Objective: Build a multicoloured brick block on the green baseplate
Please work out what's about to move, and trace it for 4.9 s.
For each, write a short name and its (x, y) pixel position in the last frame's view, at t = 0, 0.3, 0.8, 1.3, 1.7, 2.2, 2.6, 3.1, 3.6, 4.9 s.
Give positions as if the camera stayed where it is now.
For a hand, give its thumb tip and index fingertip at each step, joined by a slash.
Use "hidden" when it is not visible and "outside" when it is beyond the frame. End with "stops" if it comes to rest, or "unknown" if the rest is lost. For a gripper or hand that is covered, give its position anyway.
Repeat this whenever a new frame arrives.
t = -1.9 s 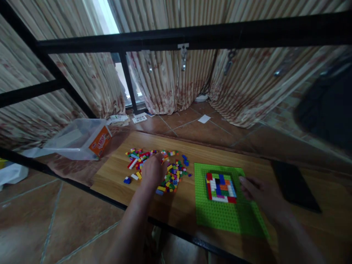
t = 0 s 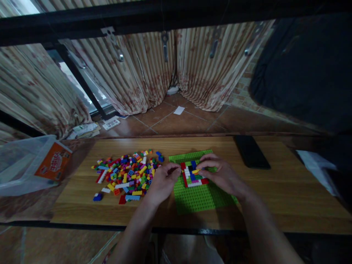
long white brick: hidden hidden hidden hidden hidden hidden hidden (188, 171) (190, 171) (160, 183)
left hand: (181, 169)/(184, 171) (182, 170)/(185, 171) (183, 172)/(186, 170) (182, 172)/(185, 170) (160, 163)/(164, 163) (143, 160)/(145, 161) (144, 159)/(144, 158) (188, 173)/(190, 173) (188, 175)/(192, 174) (146, 164)/(145, 165)
right hand: (199, 171)/(197, 170) (195, 172)/(194, 172) (195, 171)/(194, 167) (194, 171)/(195, 168) (196, 166)/(196, 165) (203, 157)/(203, 160) (206, 156)/(205, 159) (199, 163)/(196, 162) (193, 172)/(191, 169) (166, 180)/(163, 185)

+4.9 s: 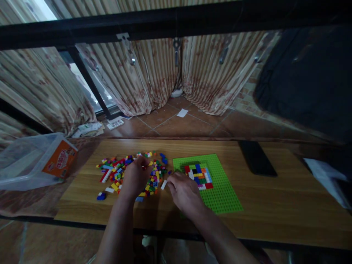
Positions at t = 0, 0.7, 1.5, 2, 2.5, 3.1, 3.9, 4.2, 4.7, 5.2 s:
long light blue brick: (139, 199) (139, 199) (139, 199) (134, 197) (160, 175) (222, 177) (205, 179) stops
left hand: (150, 166)/(149, 166) (149, 168)/(153, 165) (138, 176)/(148, 170) (138, 171)/(145, 166) (149, 165)/(153, 162) (192, 181)/(196, 178) (189, 181)/(194, 178) stops
right hand: (170, 183)/(167, 187) (171, 187)/(168, 190) (151, 195)/(147, 194) (143, 196)/(140, 197) (166, 178)/(164, 175) (226, 184)/(225, 180) (208, 185)/(204, 182) (207, 186)/(203, 181) (207, 176)/(211, 171) (205, 176)/(206, 173)

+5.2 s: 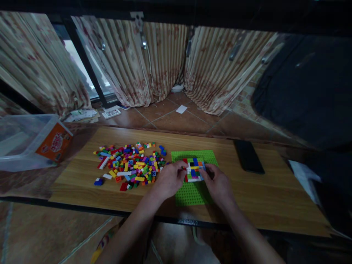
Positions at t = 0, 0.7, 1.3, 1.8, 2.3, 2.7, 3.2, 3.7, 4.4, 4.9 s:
red brick: (124, 186) (124, 186) (124, 186) (124, 186) (120, 186) (166, 163) (185, 165) (198, 167) (196, 171) (197, 171)
left hand: (185, 172)/(191, 169) (154, 150)/(155, 146) (128, 146)/(129, 143) (119, 147)/(121, 144) (117, 146)/(118, 142) (139, 149)/(141, 147) (183, 163)/(187, 165) (186, 167)/(189, 168) (193, 181)/(197, 177) (195, 182)/(198, 179)
right hand: (201, 169)/(202, 167) (218, 155)/(211, 157) (158, 180)/(155, 178) (136, 185)/(133, 181) (122, 190)/(118, 182) (165, 167)/(166, 161) (187, 169)/(183, 158) (198, 168)/(196, 166) (200, 169)/(199, 164) (197, 166)/(202, 164)

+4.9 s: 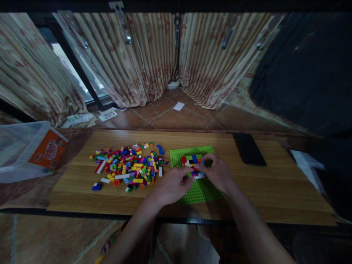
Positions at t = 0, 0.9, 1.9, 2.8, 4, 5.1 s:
small orange brick: hidden hidden hidden hidden (176, 164) (196, 168)
left hand: (194, 180)/(198, 176) (184, 173)/(186, 168) (183, 171)/(187, 165) (136, 152)/(140, 146) (176, 163)/(175, 163) (145, 157)/(150, 155)
right hand: (196, 163)/(202, 161) (203, 157)/(201, 159) (204, 154)/(203, 154) (200, 156)/(202, 154) (174, 168)/(175, 162) (196, 171)/(194, 169)

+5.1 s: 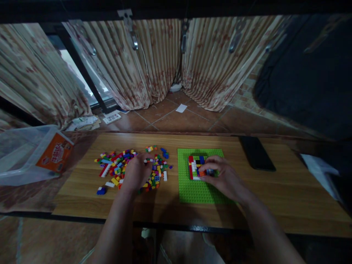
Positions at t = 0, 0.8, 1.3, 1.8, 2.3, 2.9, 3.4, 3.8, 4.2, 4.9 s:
small light purple brick: hidden hidden hidden (181, 168) (187, 173) (216, 157) (209, 162) (203, 165) (198, 168) (198, 168)
left hand: (149, 161)/(154, 159) (146, 162)/(148, 159) (148, 160)/(149, 160) (183, 170)/(183, 172) (189, 175)/(189, 177) (174, 169)/(175, 171) (169, 167)/(171, 168) stops
right hand: (202, 176)/(199, 173) (204, 169)/(209, 168) (203, 169)/(210, 170) (201, 162)/(198, 163) (189, 171)/(188, 175) (218, 157)/(219, 157) (205, 166)/(199, 166) (199, 171)/(194, 174) (199, 171)/(195, 169) (199, 170)/(197, 170)

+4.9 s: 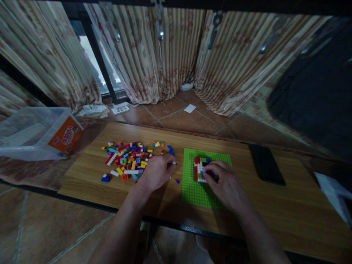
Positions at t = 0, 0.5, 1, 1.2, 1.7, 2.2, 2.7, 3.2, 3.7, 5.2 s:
long white brick: (170, 174) (170, 174) (170, 174) (170, 174) (170, 174) (170, 174) (169, 173) (200, 166) (206, 171) (200, 169)
small white brick: (174, 163) (175, 164) (174, 164) (174, 164) (172, 161) (166, 159) (160, 156) (162, 156) stops
left hand: (174, 165)/(176, 166) (174, 167)/(176, 167) (173, 166)/(176, 167) (173, 166)/(176, 167) (171, 164)/(174, 164) (157, 156)/(163, 153) (159, 159)/(164, 158) (161, 160)/(166, 161) stops
right hand: (205, 172)/(203, 172) (203, 175)/(200, 174) (201, 174)/(198, 170) (204, 171)/(200, 168) (203, 171)/(199, 167) (185, 175)/(181, 172) (168, 178)/(167, 173) (200, 168)/(198, 159) (207, 176)/(203, 169) (204, 174)/(201, 172)

